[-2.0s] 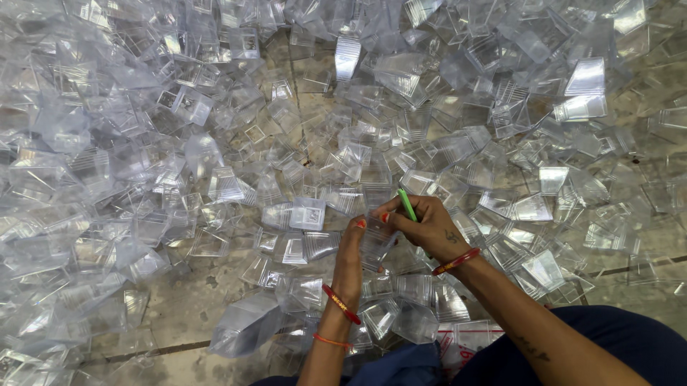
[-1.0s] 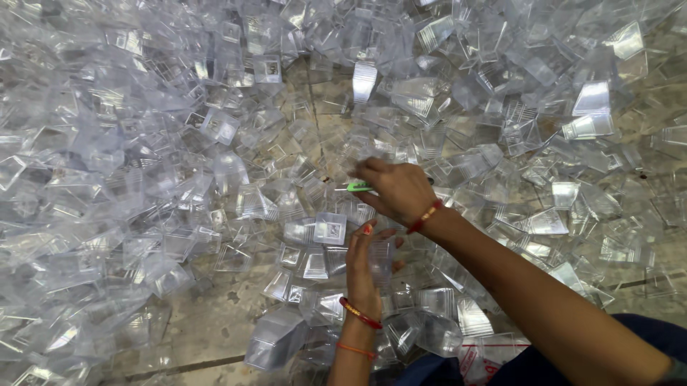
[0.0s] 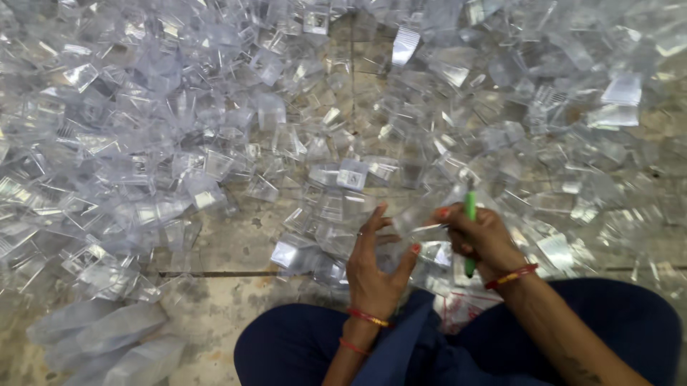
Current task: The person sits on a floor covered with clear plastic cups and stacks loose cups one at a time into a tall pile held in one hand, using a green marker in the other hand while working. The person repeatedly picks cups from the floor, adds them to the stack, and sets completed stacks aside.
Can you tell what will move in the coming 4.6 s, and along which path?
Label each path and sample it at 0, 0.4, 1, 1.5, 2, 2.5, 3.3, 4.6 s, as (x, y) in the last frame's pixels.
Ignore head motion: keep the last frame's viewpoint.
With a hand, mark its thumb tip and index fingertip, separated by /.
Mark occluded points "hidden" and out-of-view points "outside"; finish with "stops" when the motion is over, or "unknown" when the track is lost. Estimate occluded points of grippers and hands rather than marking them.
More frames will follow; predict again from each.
green marker-like cutter: (470, 220) (473, 234) (475, 225) (438, 238) (373, 211) (404, 208) (414, 276) (422, 206)
tall stack of clear cups: hidden hidden hidden hidden (351, 276) (369, 280) (379, 292) (352, 281)
left hand: (413, 250)/(384, 207) (414, 273)/(394, 237) (294, 238)/(254, 231) (398, 269)/(382, 240) (324, 247)/(351, 236) (350, 246)/(366, 234) (369, 256)/(392, 247) (320, 259)/(341, 243)
right hand: (447, 213)/(438, 218) (455, 225)/(445, 229) (463, 208)/(450, 211) (418, 242)/(409, 240) (366, 223)/(376, 210) (388, 237)/(398, 204) (406, 286)/(386, 263) (401, 211)/(399, 202)

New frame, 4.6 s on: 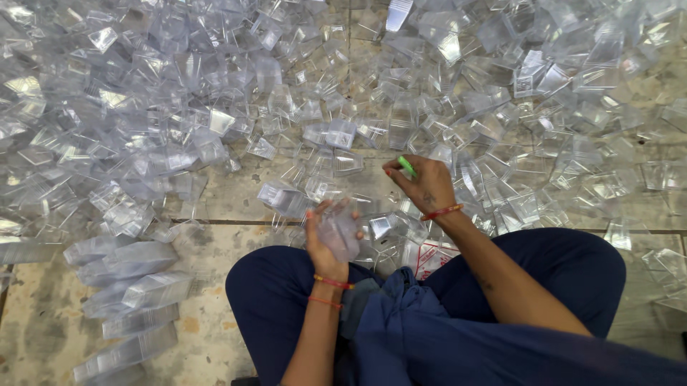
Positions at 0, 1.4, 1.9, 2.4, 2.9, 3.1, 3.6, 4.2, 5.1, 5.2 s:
green marker-like cutter: (407, 167) (380, 163) (416, 189) (416, 190) (415, 186) (416, 184) (407, 167) (432, 156) (417, 186) (416, 186)
tall stack of clear cups: (339, 234) (356, 233) (375, 242) (376, 245) (376, 244) (376, 243) (374, 234) (376, 233) (383, 234) (383, 234)
clear plastic cup: hidden hidden hidden (369, 170) (369, 170) (369, 170) (369, 170) (392, 165) (387, 210) (386, 210)
left hand: (310, 212)/(331, 200) (317, 213)/(353, 202) (373, 213)/(376, 199) (374, 217)/(378, 203) (375, 217)/(379, 204) (376, 217)/(380, 204) (362, 210)/(364, 194) (369, 208)/(364, 190) (385, 222)/(374, 198) (385, 222)/(374, 199)
right hand: (387, 171)/(387, 163) (365, 168)/(353, 160) (398, 191)/(392, 182) (402, 193)/(400, 195) (401, 189)/(394, 192) (401, 187)/(386, 184) (389, 172)/(395, 170) (411, 158)/(413, 160) (400, 204)/(395, 200) (399, 204)/(395, 199)

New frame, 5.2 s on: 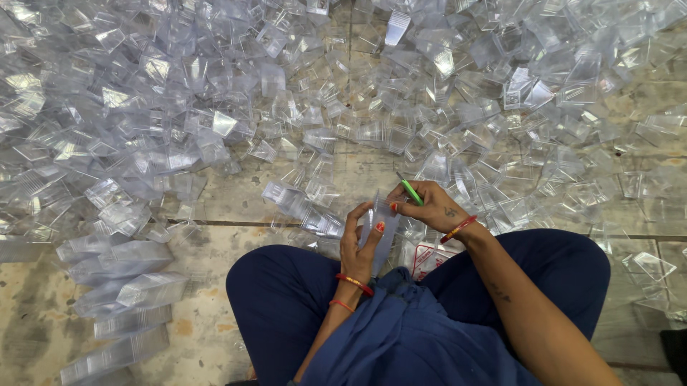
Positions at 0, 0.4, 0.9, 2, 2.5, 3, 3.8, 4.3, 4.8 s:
green marker-like cutter: (411, 192) (410, 192) (406, 192) (404, 193) (405, 193) (409, 187) (411, 181) (421, 171) (420, 172)
right hand: (395, 209)/(391, 204) (394, 209)/(389, 206) (392, 198)/(394, 210) (392, 199)/(395, 211) (389, 206)/(389, 210) (396, 195)/(386, 199) (399, 187)/(389, 191) (406, 172)/(397, 169) (404, 173)/(397, 169)

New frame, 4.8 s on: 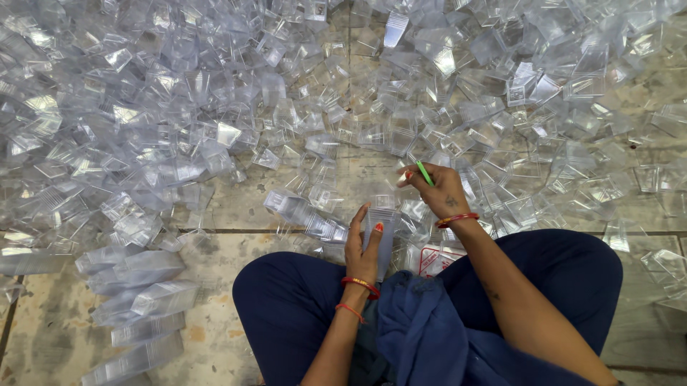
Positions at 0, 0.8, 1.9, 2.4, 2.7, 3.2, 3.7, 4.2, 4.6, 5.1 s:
green marker-like cutter: (424, 174) (384, 193) (408, 169) (408, 187) (411, 193) (441, 174) (459, 169) (466, 170) (444, 176) (438, 162)
tall stack of clear cups: (380, 239) (378, 236) (376, 240) (382, 232) (380, 239) (357, 269) (193, 346) (161, 316) (152, 326) (152, 326)
left hand: (380, 227)/(368, 204) (377, 232)/(362, 206) (376, 228)/(361, 204) (383, 229)/(370, 201) (372, 225)/(363, 195) (329, 245)/(358, 219) (179, 351)/(200, 319) (155, 326)/(188, 305) (172, 337)/(170, 330) (379, 228)/(361, 204)
right hand: (408, 175)/(401, 171) (385, 211)/(379, 182) (392, 187)/(403, 163) (392, 202)/(386, 191) (407, 175)/(384, 191) (416, 186)/(416, 174) (441, 167)/(434, 161) (448, 169)/(442, 165) (435, 184)/(429, 170) (432, 169)/(424, 156)

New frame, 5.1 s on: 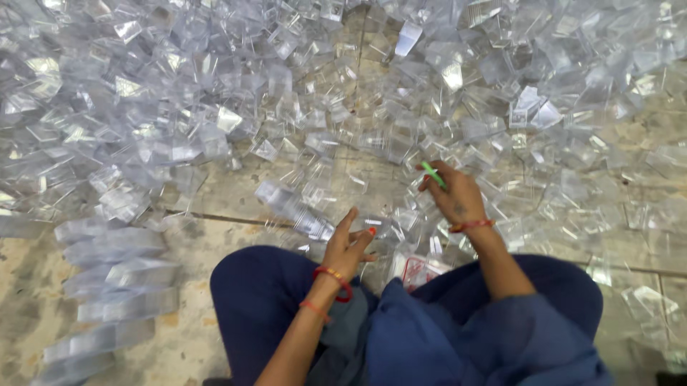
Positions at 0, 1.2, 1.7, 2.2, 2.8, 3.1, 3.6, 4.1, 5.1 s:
green marker-like cutter: (434, 175) (401, 184) (418, 168) (421, 174) (422, 180) (417, 181) (411, 186) (423, 151) (406, 162)
left hand: (368, 233)/(353, 208) (397, 221)/(376, 175) (276, 192)/(253, 171) (284, 203)/(265, 175) (265, 230)/(260, 209) (233, 228)/(213, 197) (338, 254)/(328, 207) (393, 186)/(391, 171) (392, 175)/(385, 151)
right hand: (427, 181)/(421, 167) (384, 194)/(387, 188) (409, 169)/(394, 170) (402, 181)/(397, 174) (403, 186)/(401, 177) (402, 190)/(402, 182) (396, 198)/(399, 189) (414, 151)/(418, 140) (392, 166)/(385, 171)

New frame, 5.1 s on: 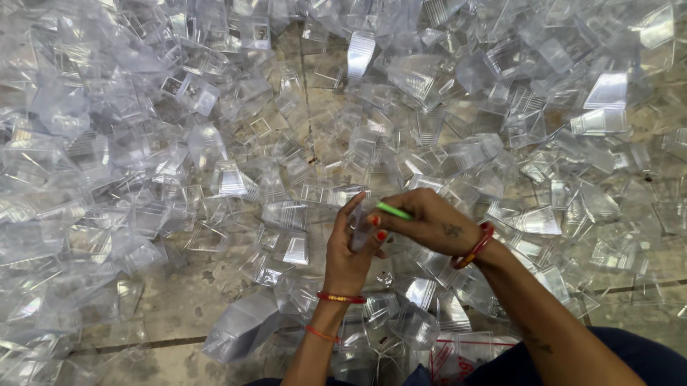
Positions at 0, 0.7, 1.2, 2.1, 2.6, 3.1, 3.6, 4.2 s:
green marker-like cutter: (394, 211) (388, 220) (384, 226) (424, 190) (413, 199) (421, 182) (416, 186) (411, 186)
short stack of clear cups: (363, 227) (340, 235) (344, 239) (328, 232) (339, 227) (350, 231) (351, 231) (363, 237)
clear plastic cup: hidden hidden hidden hidden hidden (394, 192) (389, 193) (376, 200)
left hand: (381, 231)/(362, 195) (303, 221)/(349, 202) (310, 221)/(356, 206) (294, 220)/(333, 202) (317, 213)/(333, 194) (328, 221)/(343, 199) (329, 223)/(344, 202) (343, 221)/(354, 199)
right hand: (378, 222)/(370, 225) (368, 247)/(389, 228) (365, 253)/(395, 241) (404, 202)/(416, 210) (397, 215)/(413, 201) (400, 189)/(407, 192) (398, 195)/(401, 192) (389, 195)/(377, 196)

